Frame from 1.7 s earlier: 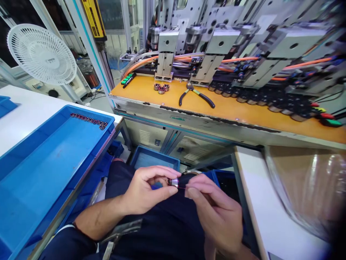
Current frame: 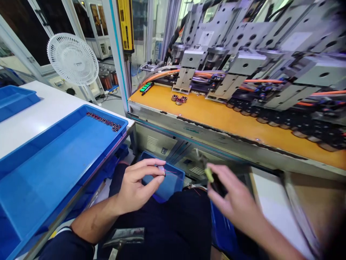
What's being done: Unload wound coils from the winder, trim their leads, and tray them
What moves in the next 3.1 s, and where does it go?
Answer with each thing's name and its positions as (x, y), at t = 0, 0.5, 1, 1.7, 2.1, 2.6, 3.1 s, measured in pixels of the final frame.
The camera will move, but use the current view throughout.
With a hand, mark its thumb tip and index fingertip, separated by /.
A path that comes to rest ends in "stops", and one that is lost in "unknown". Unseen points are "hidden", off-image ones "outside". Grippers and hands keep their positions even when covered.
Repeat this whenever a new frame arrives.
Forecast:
red wound stator coil: (161, 170) (170, 176) (167, 176) (168, 177) (169, 181) stops
green and black cutting pliers: (210, 176) (186, 210) (183, 207) (184, 203) (192, 210) (191, 217) (185, 214)
left hand: (161, 179)/(166, 175) (169, 185)/(176, 182) (166, 184)/(173, 180) (166, 186)/(172, 182) (166, 191)/(164, 173) (164, 188)/(174, 180) (164, 189)/(171, 178)
right hand: (207, 182)/(202, 166) (193, 240)/(191, 204) (186, 232)/(184, 197) (183, 222)/(178, 195) (194, 233)/(186, 203) (198, 252)/(189, 209) (196, 253)/(183, 209)

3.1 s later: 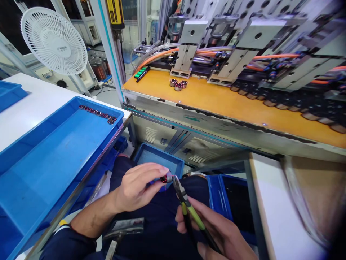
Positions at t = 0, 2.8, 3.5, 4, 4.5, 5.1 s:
red wound stator coil: (166, 177) (104, 118) stops
green and black cutting pliers: (186, 205) hidden (210, 87) (210, 88) (200, 87) (202, 91)
copper wound stator coil: (173, 83) (173, 83) (173, 83) (151, 79) (166, 133) (165, 170)
left hand: (163, 182)/(170, 172) (109, 118)/(107, 116) (153, 84)/(151, 78) (158, 69)/(154, 66) (178, 141)/(166, 110) (168, 179)/(163, 149)

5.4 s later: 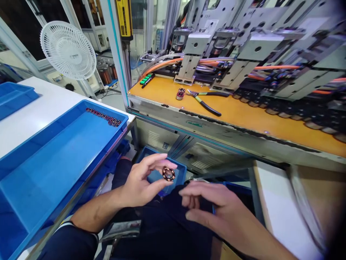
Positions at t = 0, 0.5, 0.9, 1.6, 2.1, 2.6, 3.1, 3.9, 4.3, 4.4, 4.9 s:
copper wound stator coil: (169, 174) (172, 181) (173, 185) (176, 197) (181, 210) (176, 199) (175, 200) (179, 209) (180, 202) (181, 202) (182, 193)
left hand: (170, 185)/(168, 155) (173, 193)/(168, 156) (175, 196)/(177, 176) (178, 210)/(183, 190) (179, 223)/(185, 202) (176, 214)/(182, 191) (176, 222)/(182, 191) (176, 229)/(186, 202) (183, 225)/(188, 196) (186, 224)/(191, 194) (181, 201)/(186, 188)
right hand: (181, 208)/(180, 202) (186, 183)/(184, 189) (193, 185)/(189, 195) (190, 192)/(196, 207) (178, 190)/(186, 199) (183, 194)/(188, 205) (184, 199)/(186, 210) (193, 216)/(186, 210) (197, 204)/(192, 205) (194, 201)/(193, 205) (194, 197)/(191, 199)

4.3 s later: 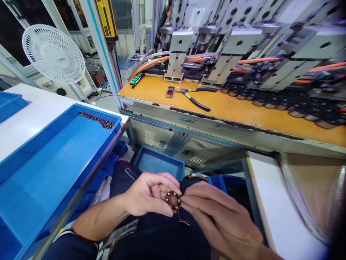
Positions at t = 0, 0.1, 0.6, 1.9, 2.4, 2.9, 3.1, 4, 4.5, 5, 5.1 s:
copper wound stator coil: (173, 201) (174, 200) (175, 190) (176, 197) (174, 192) (178, 197) (180, 192) (171, 198) (176, 183) stops
left hand: (174, 224)/(179, 194) (178, 223)/(181, 192) (173, 199)/(178, 186) (179, 211)/(176, 191) (171, 205)/(169, 185) (175, 201)/(177, 193) (175, 214)/(171, 187) (158, 194)/(165, 180) (177, 205)/(168, 185) (177, 195)/(175, 182) (176, 195)/(173, 181)
right hand: (188, 202)/(182, 203) (186, 199)/(183, 203) (186, 195)/(182, 197) (185, 196)/(182, 201) (182, 190)/(178, 194) (188, 199)/(186, 207) (196, 196)/(190, 197) unknown

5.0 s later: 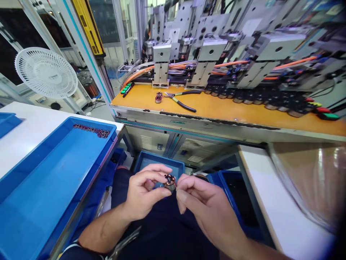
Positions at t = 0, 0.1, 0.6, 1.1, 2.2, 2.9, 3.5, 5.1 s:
green and black cutting pliers: (179, 98) (179, 98) (179, 98) (179, 98) (179, 98) (181, 103) (183, 203) hidden
copper wound stator coil: (170, 181) (169, 182) (174, 184) (173, 184) (164, 190) (142, 169) (154, 171) (150, 178)
left hand: (171, 195)/(167, 182) (170, 195)/(166, 181) (163, 172)/(165, 171) (178, 194)/(176, 175) (166, 199)/(173, 192) (143, 174)/(145, 170) (155, 178)/(159, 173) (153, 186)/(148, 171)
right hand: (175, 188)/(181, 202) (175, 188)/(180, 200) (172, 192)/(170, 183) (178, 188)/(176, 185) (175, 191)/(179, 205) (178, 110)/(180, 101) (189, 234)/(178, 198) unknown

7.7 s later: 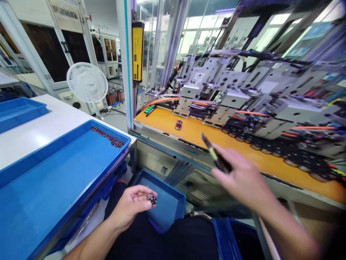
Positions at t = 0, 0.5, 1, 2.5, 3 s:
green and black cutting pliers: (215, 155) (207, 139) (202, 129) stops
copper wound stator coil: (152, 200) (91, 174) (106, 141) hidden hidden
red wound stator coil: (178, 126) (178, 126) (178, 126) (160, 135) (164, 201)
left hand: (153, 204)/(153, 194) (96, 168)/(97, 169) (110, 140)/(109, 138) (167, 141)/(158, 125) (167, 211)/(163, 181)

